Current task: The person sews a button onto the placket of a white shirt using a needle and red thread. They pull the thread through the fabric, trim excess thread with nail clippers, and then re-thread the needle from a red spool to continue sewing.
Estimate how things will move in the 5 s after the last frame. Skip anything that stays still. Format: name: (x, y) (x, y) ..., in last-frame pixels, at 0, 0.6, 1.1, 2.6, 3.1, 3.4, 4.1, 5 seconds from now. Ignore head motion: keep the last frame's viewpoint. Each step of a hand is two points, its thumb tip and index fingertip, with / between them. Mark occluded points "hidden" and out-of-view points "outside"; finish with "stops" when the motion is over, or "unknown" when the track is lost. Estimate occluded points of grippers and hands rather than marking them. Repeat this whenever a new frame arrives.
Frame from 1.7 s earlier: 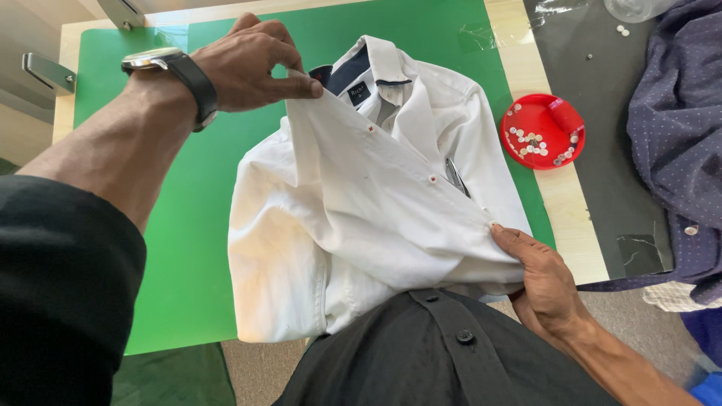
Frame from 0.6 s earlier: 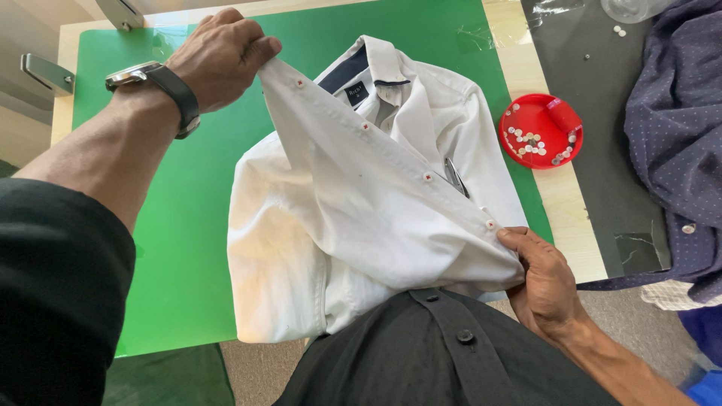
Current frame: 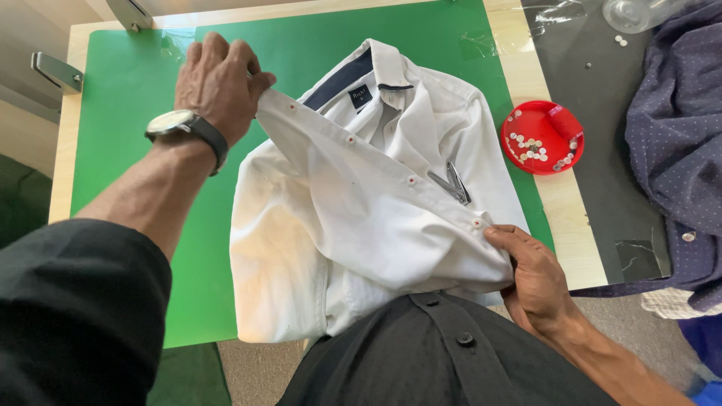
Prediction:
left hand: (273, 76)/(251, 66) (431, 165)/(428, 160) (366, 108)/(354, 122) (403, 173)/(424, 188) (422, 168)/(430, 186) (419, 174)/(425, 184) (428, 170)/(429, 186) (431, 169)/(432, 181)
right hand: (497, 228)/(477, 230) (460, 178)/(439, 176) (446, 189)/(435, 189) (442, 197)/(437, 188) (441, 181)/(433, 189) (450, 179)/(441, 194) (456, 176)/(445, 192) (462, 174)/(451, 189)

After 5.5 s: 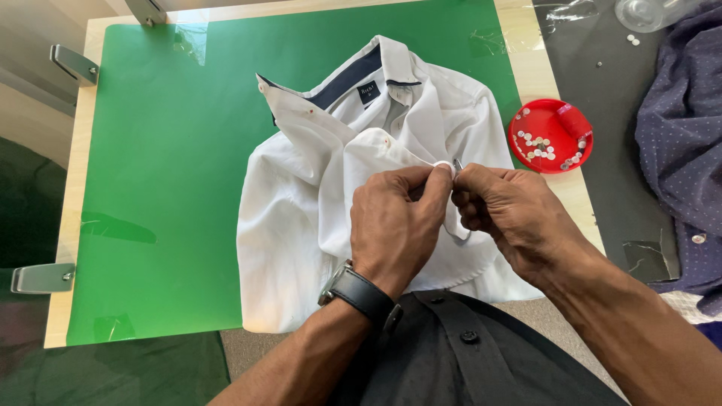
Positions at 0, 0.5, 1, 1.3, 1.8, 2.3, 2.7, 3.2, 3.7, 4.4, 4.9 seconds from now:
left hand: (442, 168)/(441, 186) (408, 151)/(420, 168) (417, 145)/(409, 151) (441, 169)/(434, 162) (436, 169)/(424, 174) (447, 174)/(436, 179) (445, 176)/(435, 174) (422, 177)/(406, 185) (447, 174)/(435, 175) (441, 172)/(438, 184) (444, 187)/(438, 211)
right hand: (458, 171)/(457, 196) (496, 170)/(485, 186) (455, 164)/(437, 169) (466, 165)/(446, 170) (463, 173)/(445, 178) (466, 167)/(449, 172) (458, 168)/(441, 173) (474, 164)/(458, 171) (464, 174)/(450, 171) (460, 174)/(443, 170) (486, 161)/(468, 168)

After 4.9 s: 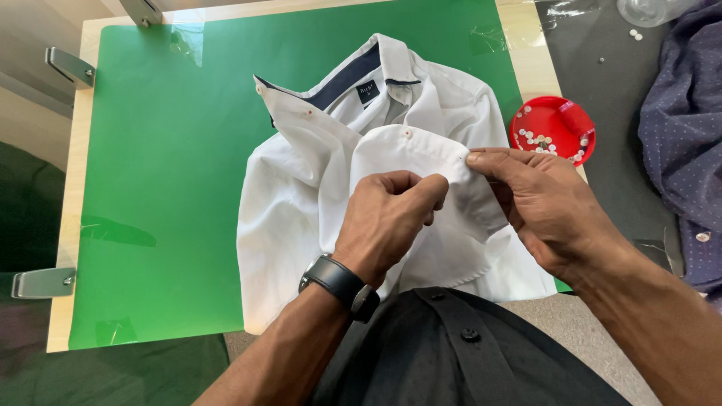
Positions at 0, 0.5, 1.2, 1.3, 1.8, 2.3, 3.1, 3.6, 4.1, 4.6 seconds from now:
left hand: (441, 188)/(436, 212) (446, 176)/(435, 180) (432, 157)/(441, 180) (435, 164)/(443, 178) (412, 168)/(434, 174) (428, 163)/(446, 182) (403, 161)/(417, 178) (423, 166)/(427, 175) (400, 164)/(407, 181) (423, 156)/(438, 171)
right hand: (483, 161)/(466, 168) (465, 167)/(452, 169) (447, 193)/(437, 177) (441, 203)/(438, 188) (445, 185)/(447, 173) (443, 186)/(443, 177) (445, 195)/(449, 193) (429, 184)/(434, 175) (439, 202)/(449, 196) (438, 186)/(439, 175)

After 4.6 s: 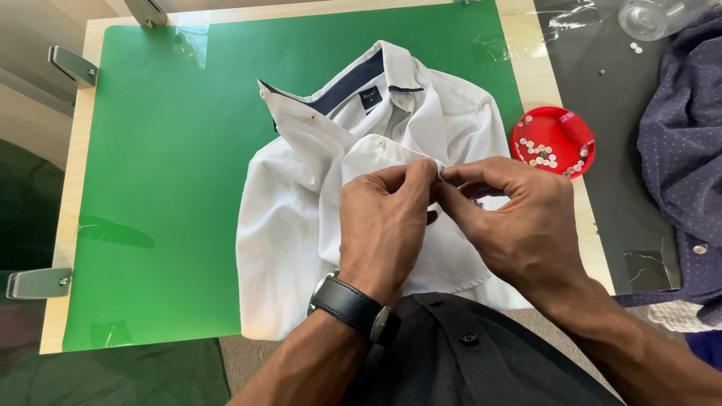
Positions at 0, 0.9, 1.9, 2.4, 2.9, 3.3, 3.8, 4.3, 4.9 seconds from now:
left hand: (427, 160)/(441, 176) (456, 177)/(439, 183) (450, 176)/(436, 176) (455, 175)/(446, 178) (451, 163)/(449, 175) (458, 177)/(450, 183) (440, 182)/(442, 199) (445, 183)/(438, 198) (435, 169)/(425, 180)
right hand: (441, 191)/(442, 180) (476, 171)/(459, 176) (481, 174)/(477, 165) (485, 167)/(463, 180) (496, 176)/(482, 179) (490, 180)/(483, 176) (511, 171)/(503, 194) (485, 180)/(469, 191) (521, 140)/(504, 166)

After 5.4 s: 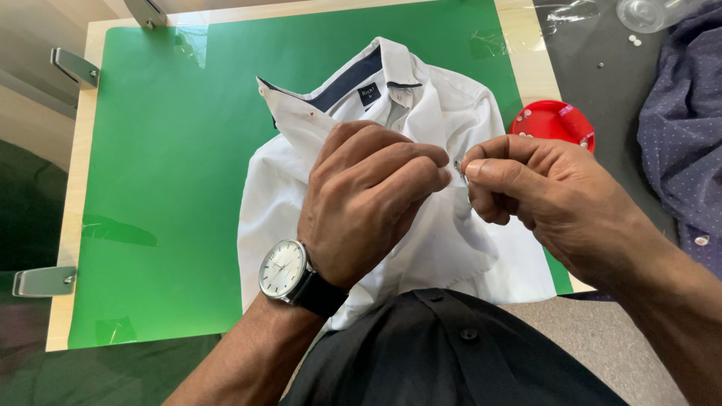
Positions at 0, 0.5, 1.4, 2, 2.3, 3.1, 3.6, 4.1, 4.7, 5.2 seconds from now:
metal nail clippers: (460, 170) (460, 170) (467, 162) (493, 152) (492, 154) (498, 139) (520, 125) (486, 160) (480, 154) (479, 151)
left hand: (441, 173)/(435, 179) (434, 173)/(428, 174) (428, 193)/(431, 192) (432, 185)/(428, 187) (432, 183)/(428, 186) (435, 180)/(429, 185) (439, 162)/(435, 158) (406, 143)/(424, 172) (413, 139)/(439, 164) (420, 137)/(447, 159)
right hand: (475, 162)/(457, 187) (509, 149)/(494, 173) (462, 163)/(461, 153) (507, 167)/(507, 98) (505, 174)/(507, 101) (513, 146)/(510, 114) (533, 142)/(540, 91) (474, 180)/(500, 129) (464, 182)/(513, 124) (460, 182)/(520, 124)

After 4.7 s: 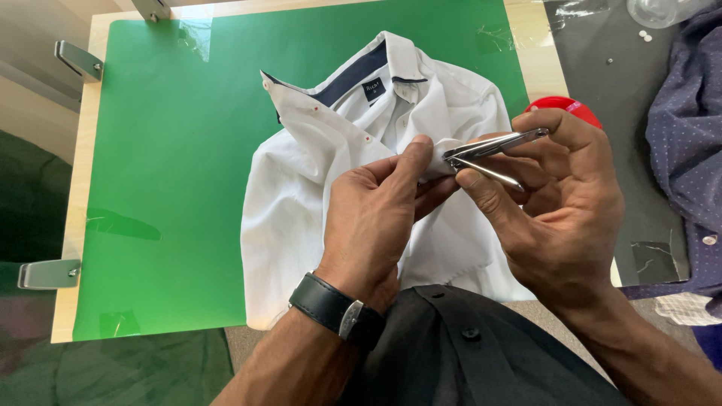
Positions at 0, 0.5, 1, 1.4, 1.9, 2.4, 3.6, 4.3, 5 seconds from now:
metal nail clippers: (492, 153) (495, 152) (491, 156) (512, 145) (565, 118) (509, 140) (568, 118) (510, 137) (511, 135)
left hand: (418, 138)/(445, 163) (426, 136)/(453, 158) (430, 134)/(455, 154) (432, 131)/(457, 153) (423, 130)/(451, 157) (427, 123)/(453, 153) (411, 120)/(439, 150) (425, 116)/(452, 145) (431, 114)/(456, 142)
right hand: (471, 181)/(521, 122) (467, 181)/(528, 123) (468, 173)/(518, 124) (488, 162)/(538, 116) (549, 130)/(585, 89) (482, 169)/(535, 109) (544, 141)/(585, 103) (480, 164)/(532, 108) (481, 162)/(534, 107)

